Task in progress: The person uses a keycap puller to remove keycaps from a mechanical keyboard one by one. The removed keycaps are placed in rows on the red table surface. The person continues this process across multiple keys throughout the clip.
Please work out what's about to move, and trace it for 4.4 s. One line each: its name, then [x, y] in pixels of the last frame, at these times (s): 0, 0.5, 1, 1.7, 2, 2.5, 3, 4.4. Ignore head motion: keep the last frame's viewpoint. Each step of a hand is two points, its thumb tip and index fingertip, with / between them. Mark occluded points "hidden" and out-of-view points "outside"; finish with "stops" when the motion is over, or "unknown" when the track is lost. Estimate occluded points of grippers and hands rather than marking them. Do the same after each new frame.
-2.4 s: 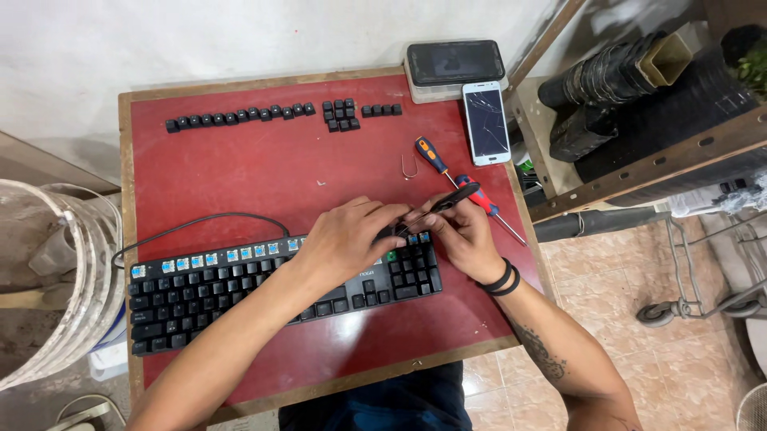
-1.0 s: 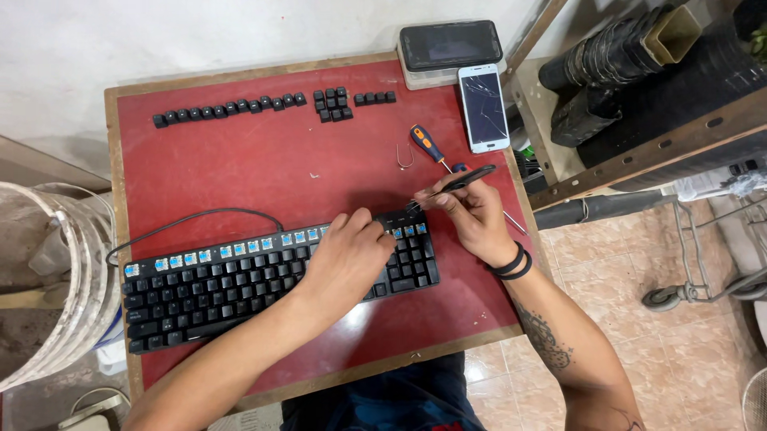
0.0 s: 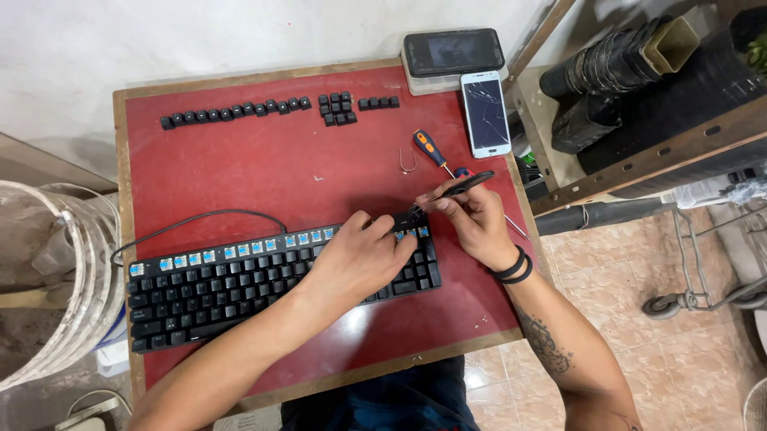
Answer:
black-handled wire keycap puller: [455, 188] [454, 193] [446, 200] [445, 198] [448, 193] [456, 183] [456, 184] [424, 217]
small black keycap: [416, 212] [415, 216] [412, 218] [417, 215] [418, 214] hidden hidden [368, 118]
left hand: [383, 245]/[399, 245] [374, 249]/[394, 243] [392, 239]/[387, 222] [411, 221]/[400, 208] [410, 214]/[403, 208] [364, 160]/[359, 151] [369, 128]/[364, 121] [380, 225]/[382, 217]
right hand: [432, 200]/[429, 196] [431, 203]/[427, 199] [425, 205]/[426, 201] [424, 203]/[425, 197] [428, 199]/[429, 192] [440, 193]/[440, 185] [439, 194]/[440, 188] [416, 227]/[408, 218]

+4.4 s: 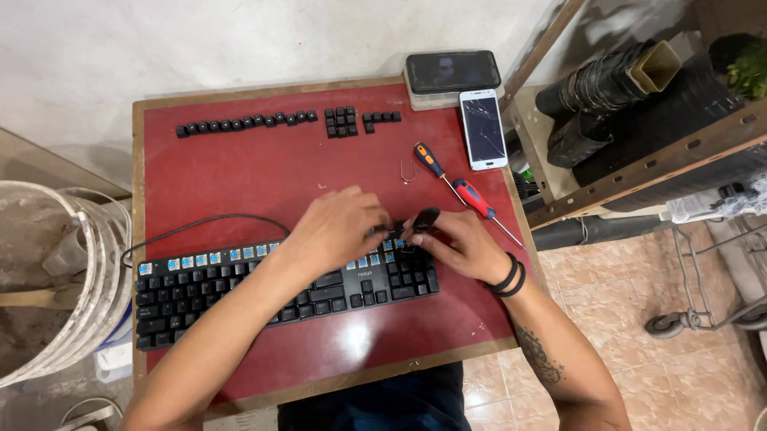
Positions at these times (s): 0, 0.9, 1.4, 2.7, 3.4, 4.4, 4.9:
black-handled wire keycap puller: [422, 223] [415, 235] [439, 205] [465, 185] [446, 199] [457, 188] [465, 182]
small black keycap: hidden hidden [402, 231] [422, 209] [409, 218] [393, 220] [388, 186]
left hand: [379, 231]/[381, 224] [375, 260]/[383, 241] [396, 245]/[393, 228] [393, 250]/[393, 245] [395, 241]/[393, 223] [409, 223]/[404, 214] [384, 152]/[380, 152]
right hand: [414, 232]/[406, 224] [407, 241]/[399, 235] [420, 219]/[413, 213] [453, 193]/[449, 185] [427, 206]/[430, 198] [441, 196]/[438, 189] [448, 192]/[448, 183]

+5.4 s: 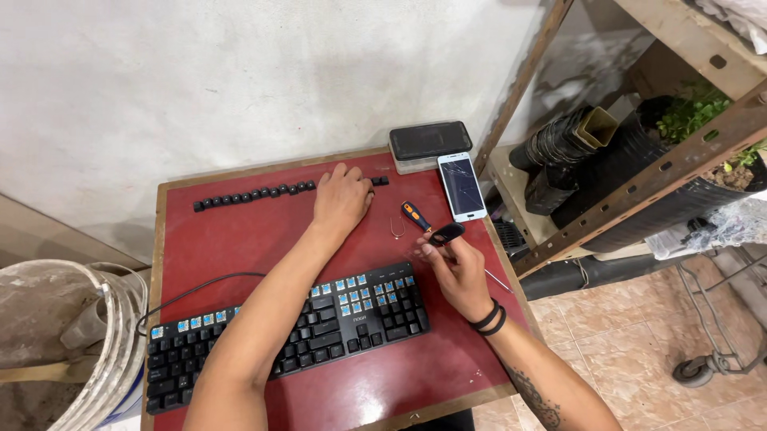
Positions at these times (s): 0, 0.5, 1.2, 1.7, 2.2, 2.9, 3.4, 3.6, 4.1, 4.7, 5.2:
black-handled wire keycap puller: [442, 237] [416, 261] [422, 273] [416, 266] [420, 263] [432, 248] [429, 250] [430, 249] [433, 246] [426, 245] [438, 239]
small black keycap: [370, 214] [366, 191] stops
small black keycap: hidden hidden hidden [392, 279] [385, 275] [364, 237] hidden hidden hidden [374, 190] [374, 190]
left hand: [369, 197]/[365, 190] [377, 284]/[376, 275] [385, 309]/[384, 307] [391, 295]/[387, 283] [396, 284]/[388, 274] [361, 244]/[361, 238] [382, 211]/[380, 205] [384, 202]/[381, 196] [377, 198]/[374, 189] [393, 294]/[392, 289] [416, 291]/[409, 294]
right hand: [427, 246]/[427, 237] [407, 275]/[401, 266] [409, 280]/[402, 277] [403, 275]/[401, 269] [404, 268]/[405, 262] [422, 254]/[417, 245] [417, 259]/[415, 251] [418, 258]/[416, 251] [418, 257]/[417, 249] [417, 258]/[416, 253] [428, 252]/[430, 251]

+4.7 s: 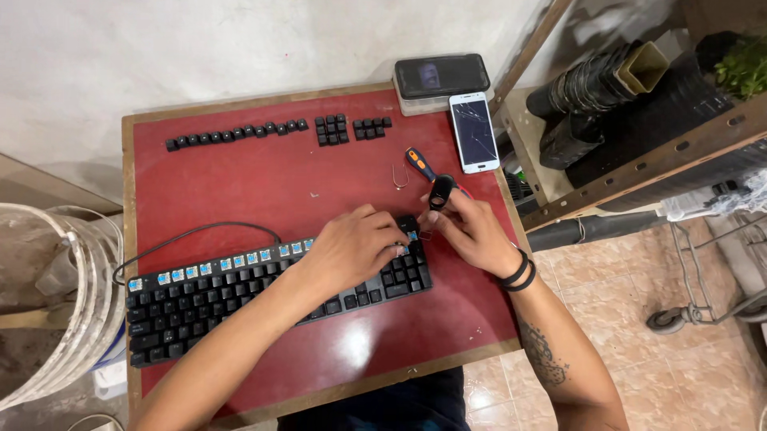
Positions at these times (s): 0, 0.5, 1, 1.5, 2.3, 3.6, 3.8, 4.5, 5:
black-handled wire keycap puller: [437, 199] [451, 192] [457, 194] [446, 209] [450, 208] [468, 203] [467, 201] [462, 200] [461, 197]
long black keycap: [418, 253] [420, 248] [422, 243] [415, 224] [423, 227] [437, 210] [436, 208] [433, 210] [427, 208]
blue keyboard switch: hidden hidden [414, 244] [412, 233] [414, 240] hidden hidden [415, 262] [417, 261]
left hand: [397, 249]/[396, 243] [421, 246]/[412, 249] [419, 248]/[418, 241] [416, 233]/[408, 222] [419, 228]/[411, 227] [408, 258]/[407, 256] [412, 256]/[405, 254] [411, 255]/[404, 248] [411, 250]/[402, 222]
right hand: [427, 213]/[425, 207] [439, 206]/[441, 205] [440, 208]/[436, 206] [424, 231]/[445, 224] [415, 238]/[448, 232] [434, 216]/[466, 221] [432, 217]/[465, 220] [426, 218]/[459, 221] [421, 220]/[456, 218]

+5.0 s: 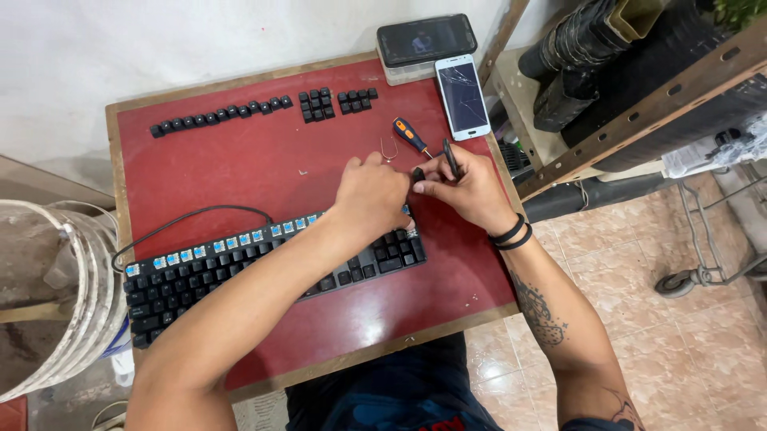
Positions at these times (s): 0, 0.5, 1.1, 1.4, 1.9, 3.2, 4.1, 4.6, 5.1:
black-handled wire keycap puller: [451, 162] [435, 167] [447, 161] [450, 161] [451, 161] [456, 157] [481, 127] [451, 143] [424, 176]
long black keycap: [417, 176] [408, 184] [368, 134] [383, 115] [380, 106] hidden hidden [378, 116] [378, 116]
left hand: [405, 221]/[395, 194] [403, 185]/[394, 179] [369, 142]/[362, 132] [382, 126]/[378, 117] [379, 120]/[375, 107] [372, 130]/[379, 113] [419, 147]/[419, 141] [385, 300]/[397, 222] [379, 271]/[389, 202]
right hand: [411, 189]/[446, 183] [406, 189]/[438, 185] [420, 174]/[446, 177] [422, 171]/[448, 178] [425, 171]/[450, 178] [431, 163]/[456, 174] [467, 133]/[465, 144] [441, 152]/[439, 159] [411, 190]/[402, 180]

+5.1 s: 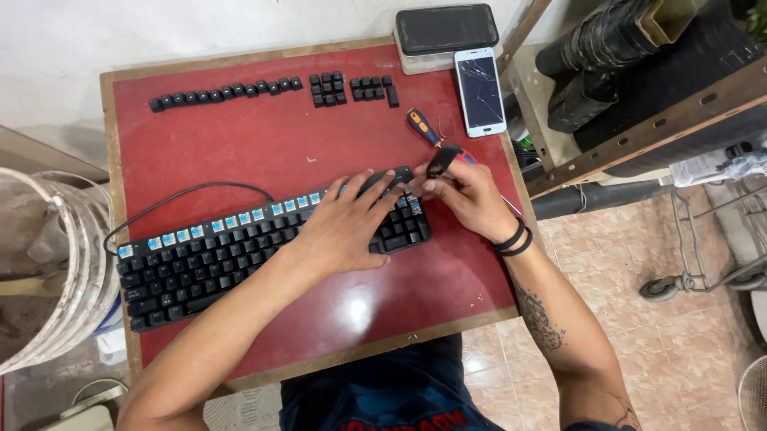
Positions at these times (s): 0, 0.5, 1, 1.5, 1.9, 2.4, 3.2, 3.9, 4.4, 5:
black-handled wire keycap puller: [437, 166] [424, 193] [400, 217] [423, 189] [441, 175] [467, 161] [459, 161] [447, 168] [423, 197] [436, 184]
left hand: [382, 261]/[397, 191] [389, 275]/[393, 197] [362, 233]/[367, 212] [373, 230]/[373, 208] [389, 218]/[385, 207] [384, 227]/[381, 216] [381, 225]/[373, 231] [383, 228]/[373, 217] [386, 214]/[383, 199] [397, 212]/[388, 200]
right hand: [423, 180]/[415, 168] [406, 212]/[401, 198] [389, 228]/[383, 220] [405, 205]/[402, 198] [422, 192]/[420, 183] [448, 173]/[448, 164] [440, 173]/[441, 165] [427, 182]/[428, 173] [400, 203]/[403, 194] [416, 188]/[419, 181]

